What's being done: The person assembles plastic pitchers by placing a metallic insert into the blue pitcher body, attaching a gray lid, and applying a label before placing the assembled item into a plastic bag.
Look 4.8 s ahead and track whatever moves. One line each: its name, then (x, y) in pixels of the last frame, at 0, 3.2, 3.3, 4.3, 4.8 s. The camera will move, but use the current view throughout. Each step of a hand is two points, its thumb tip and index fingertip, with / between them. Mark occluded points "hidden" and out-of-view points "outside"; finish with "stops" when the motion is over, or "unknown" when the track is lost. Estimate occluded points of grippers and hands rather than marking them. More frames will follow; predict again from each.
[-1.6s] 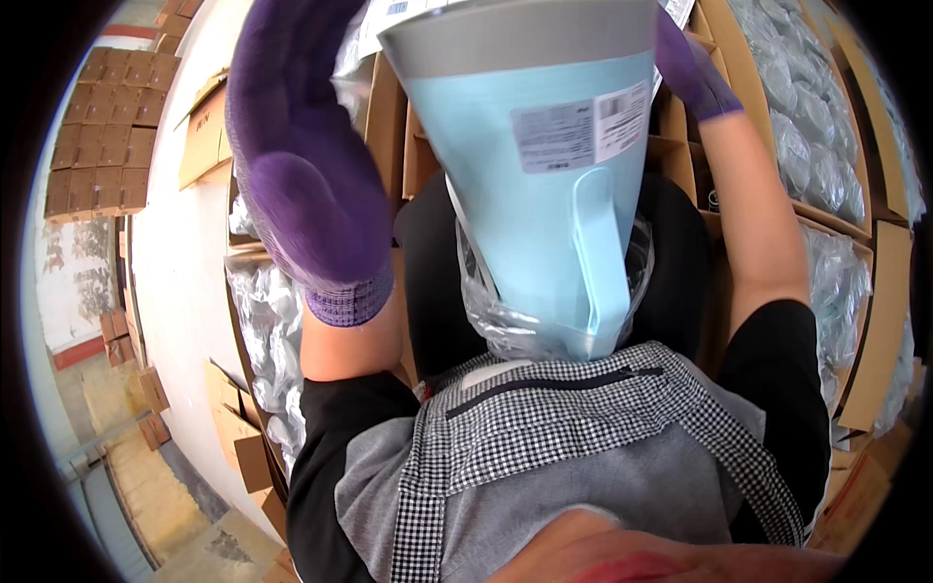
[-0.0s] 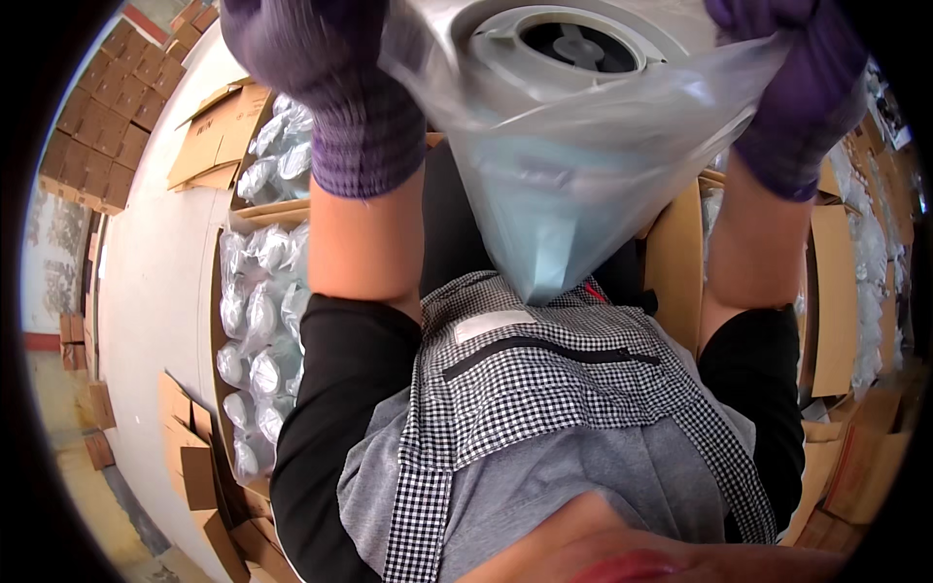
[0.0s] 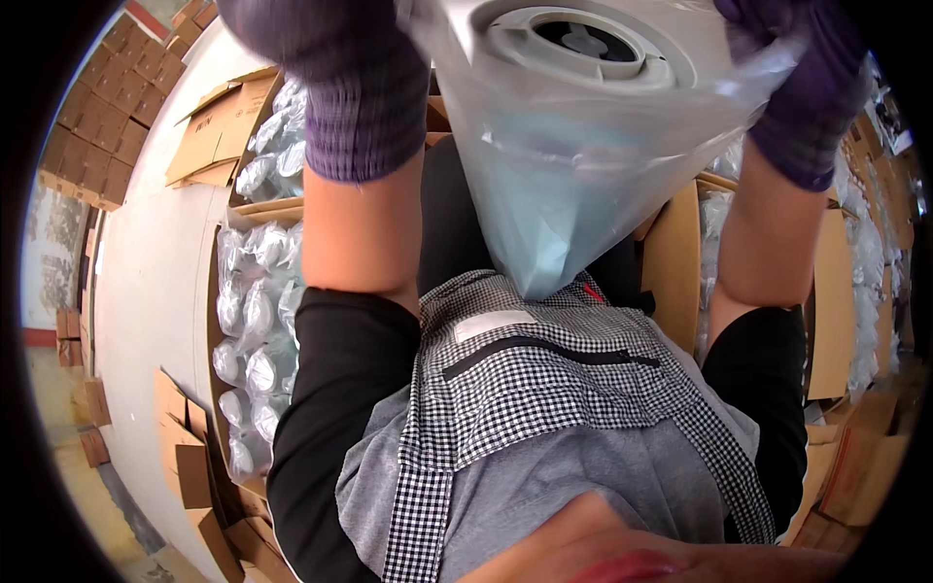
light blue pitcher with gray end: (566, 134) (248, 133) (249, 129) (315, 95) (319, 95)
clear plastic bag: (576, 124) (242, 145) (242, 141) (305, 89) (309, 88)
mint green pitcher body: hidden outside outside (622, 85) (610, 84)
clear plastic bag: hidden outside outside (601, 50) (576, 53)
left hand: outside (263, 176)/(262, 166) (266, 165)/(263, 157) (331, 138)/(332, 124) (339, 120)/(335, 122)

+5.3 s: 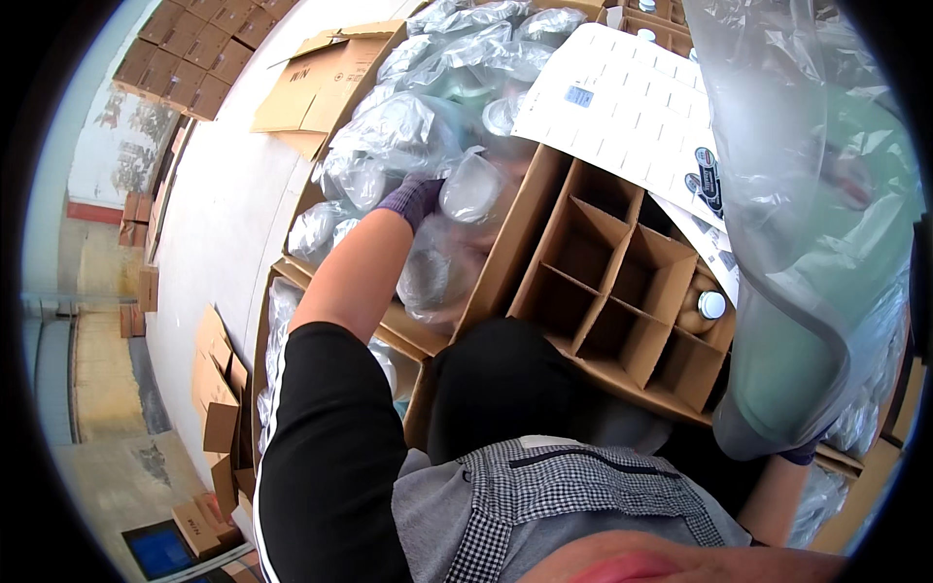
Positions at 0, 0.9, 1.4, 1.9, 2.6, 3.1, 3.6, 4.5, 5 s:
mint green pitcher body: (809, 277) (651, 518) (636, 580) (646, 520) outside (662, 576) (657, 566) (676, 567) (676, 567)
clear plastic bag: (799, 219) (701, 466) (634, 566) (589, 511) (642, 581) stops
round gray lid: hidden (787, 454) (720, 573) (731, 527) hidden (727, 577) (725, 561) (787, 253) (825, 284)
black brand sticker with round badge: hidden (627, 459) (637, 496) (643, 519) (648, 558) outside (651, 565) hidden hidden
left hand: (451, 200)/(451, 187) (681, 526)/(745, 393) outside/(696, 458) (746, 454)/(754, 456) outside/(759, 581) (644, 581)/(719, 518) (677, 580)/(734, 483) (791, 265)/(760, 206) (816, 329)/(821, 262)
right hand: (826, 376)/(827, 349) (742, 396)/(793, 267) (714, 577)/(796, 472) (634, 560)/(656, 527) (800, 494)/(778, 417) (717, 582)/(747, 513) (712, 515)/(730, 479) (768, 269)/(796, 231) (821, 270)/(785, 234)

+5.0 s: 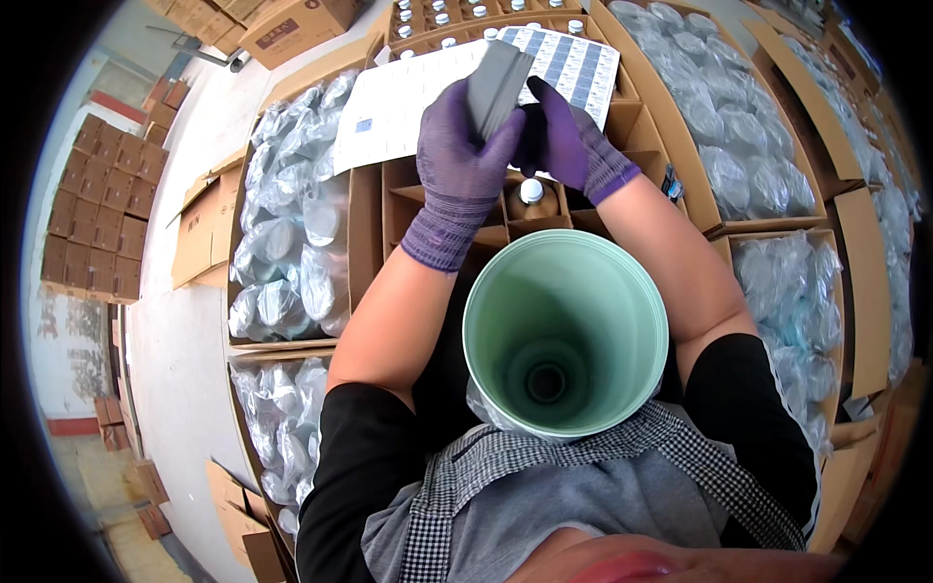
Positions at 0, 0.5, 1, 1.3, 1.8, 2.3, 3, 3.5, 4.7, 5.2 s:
mint green pitcher body: (563, 335) (563, 335) (563, 335) (563, 335) (594, 367) (569, 359) (548, 332) (529, 334) (536, 360) (526, 340)
round gray lid: (499, 87) (547, 80) (571, 121) (585, 122) (585, 122) (585, 122) (571, 119) (567, 127) (526, 265) (530, 234)
shiny metallic insert: (532, 197) (532, 197) (543, 198) (569, 82) (654, 231) (587, 276) (542, 286) (531, 285) hidden hidden
black brand sticker with round badge: hidden hidden hidden hidden hidden (571, 395) hidden hidden (537, 386) (523, 357)
left hand: (513, 111)/(469, 81) (530, 155)/(520, 112) (535, 210)/(535, 184) (505, 15)/outside (600, 412)/(527, 197) (584, 371)/(531, 163) (560, 349)/(509, 243) (530, 384)/(502, 227) (531, 369)/(511, 251) (504, 281)/(499, 222)
right hand: (524, 88)/(506, 98) (536, 88)/(539, 70) (560, 130)/(576, 107) (592, 181)/(555, 203) (780, 86)/(684, 20) (620, 312)/(631, 194) (560, 118)/(567, 97) (546, 136)/(543, 106) (584, 173)/(529, 188) (552, 145)/(503, 183)

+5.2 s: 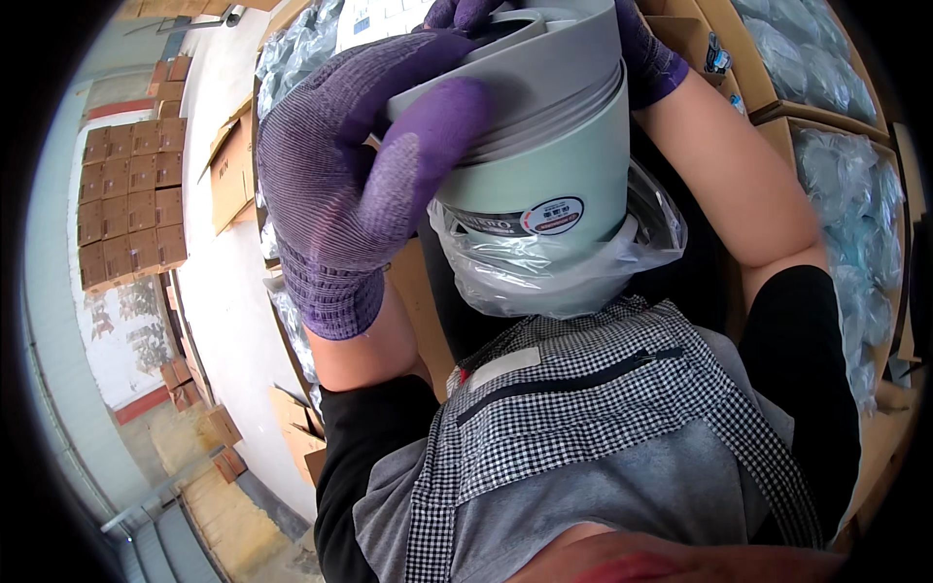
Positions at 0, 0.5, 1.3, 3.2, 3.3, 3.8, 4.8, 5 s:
mint green pitcher body: (539, 204) (547, 184) hidden (646, 209) (656, 190) (612, 188) (515, 187) (513, 181)
clear plastic bag: (554, 277) (554, 277) hidden (491, 332) (501, 329) (528, 312) (589, 271) (582, 277)
round gray lid: (518, 66) (518, 46) (377, 92) (649, 185) (669, 122) (614, 163) (466, 65) (463, 65)
sheet of small blue labels: outside outside outside outside outside outside (597, 22) (597, 22)
black brand sticker with round badge: (522, 219) (528, 201) hidden (642, 317) hidden hidden (526, 193) (525, 192)
left hand: (452, 104)/(455, 45) (514, 77)/(473, 42) (584, 98)/outside (612, 159)/(609, 122) (569, 172)/(553, 145) (547, 333)/(551, 125) (389, 137)/(396, 59) (385, 134)/(403, 62)
right hand: outside/(475, 16) outside/(464, 1) outside/(449, 23) (621, 226)/(618, 174) (595, 130)/(648, 105) outside (616, 144)/(599, 120) (609, 173)/(599, 138)

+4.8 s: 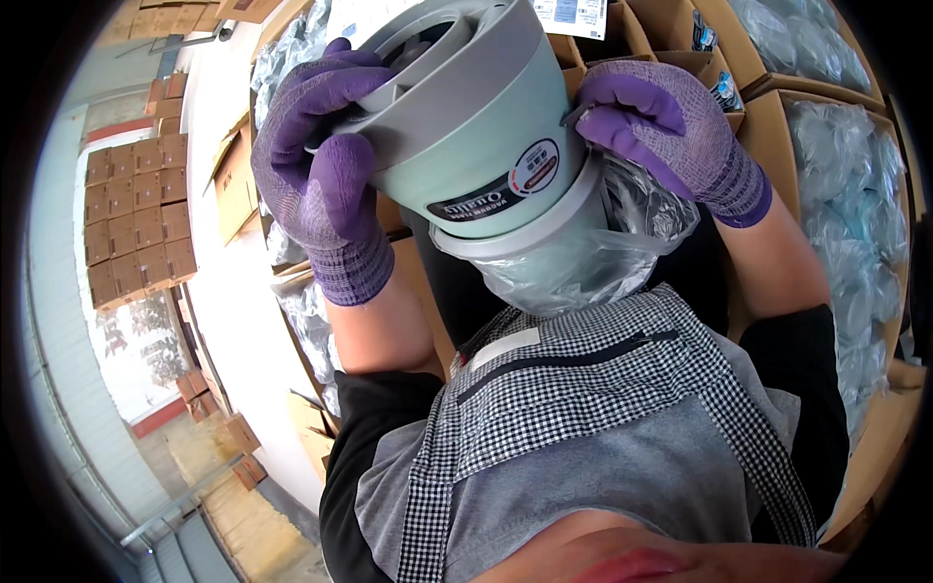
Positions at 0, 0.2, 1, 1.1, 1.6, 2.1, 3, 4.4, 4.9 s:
mint green pitcher body: (503, 182) (501, 179) (512, 156) (504, 156) (534, 150) (486, 226) (412, 252) (473, 154) (485, 120)
clear plastic bag: (569, 259) (562, 266) (562, 237) (560, 247) (496, 310) (456, 304) (337, 341) (548, 141) (534, 208)
round gray lid: (430, 70) (427, 70) (441, 42) (439, 39) outside (445, 18) (337, 130) (378, 54) (418, 26)
sheet of small blue labels: (571, 15) (571, 15) (571, 15) (571, 15) (571, 15) (571, 15) hidden outside outside
left hand: (361, 147)/(365, 71) (359, 144)/(370, 74) (296, 135)/(365, 30) (274, 107)/(370, 7) (357, 57)/outside (406, 84)/(382, 73) (313, 147)/(335, 101) (218, 90)/(301, 82) (383, 9)/(410, 4)
right hand: (588, 131)/(573, 109) (580, 160)/(572, 126) (727, 67)/(739, 56) (734, 36)/(744, 26) outside (582, 52)/(565, 22) (581, 127)/(507, 129) outside outside

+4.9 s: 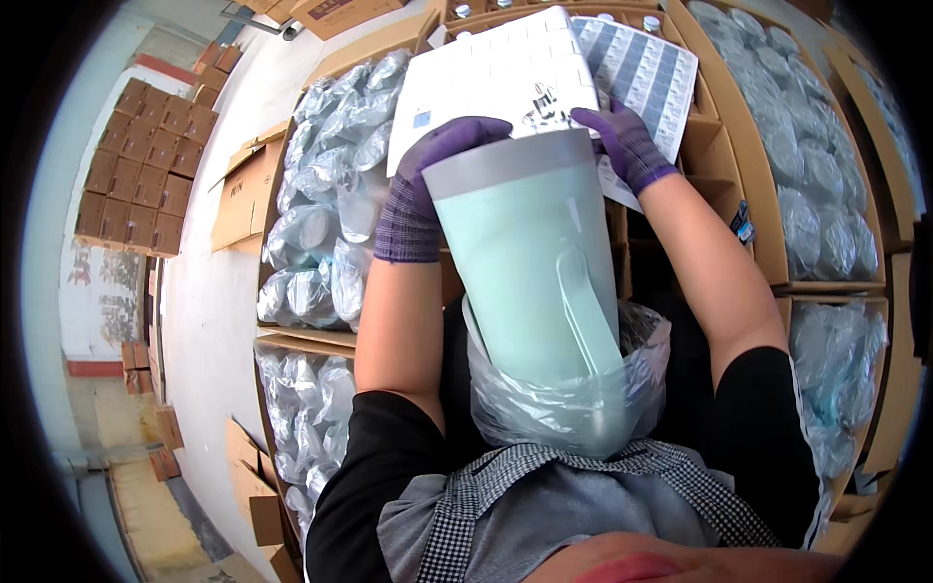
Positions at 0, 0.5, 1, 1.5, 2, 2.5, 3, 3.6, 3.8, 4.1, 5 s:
mint green pitcher body: (536, 284) (535, 450) (513, 451) (541, 459) stops
clear plastic bag: (561, 401) (501, 446) (487, 412) (538, 475) stops
round gray lid: (510, 157) (586, 417) (573, 431) (533, 371) stops
white label backing sheet: (493, 80) (493, 80) (548, 105) (470, 101) (449, 110) (462, 124) (427, 127) (447, 206) stops
white and blue barcode label: hidden hidden hidden (458, 122) (465, 139) (463, 151) (464, 160) (552, 142) (540, 174) (524, 183) (631, 102)
small metal scraper blade: hidden (599, 332) (650, 397) (649, 297) (636, 202) (617, 128) (622, 135) (688, 198) (716, 231) (758, 292) (821, 72)
left hand: (485, 124)/(512, 127) (499, 339)/(553, 364) (469, 147)/(439, 154) (466, 141)/(490, 105) (505, 172)/(503, 112) (495, 197)/(505, 125) (492, 213)/(512, 142) (381, 107)/(435, 97) (407, 174)/(458, 151) (348, 196)/(363, 164) (313, 31)/(459, 9)
right hand: (579, 106)/(596, 103) (636, 394)/(626, 346) (590, 436)/(569, 397) (526, 121)/(526, 57) (531, 147)/(524, 101) (543, 147)/(539, 120) (549, 176)/(544, 154) (639, 202)/(638, 186) (626, 250)/(609, 244) (651, 218)/(700, 85) (733, 52)/(665, 36)

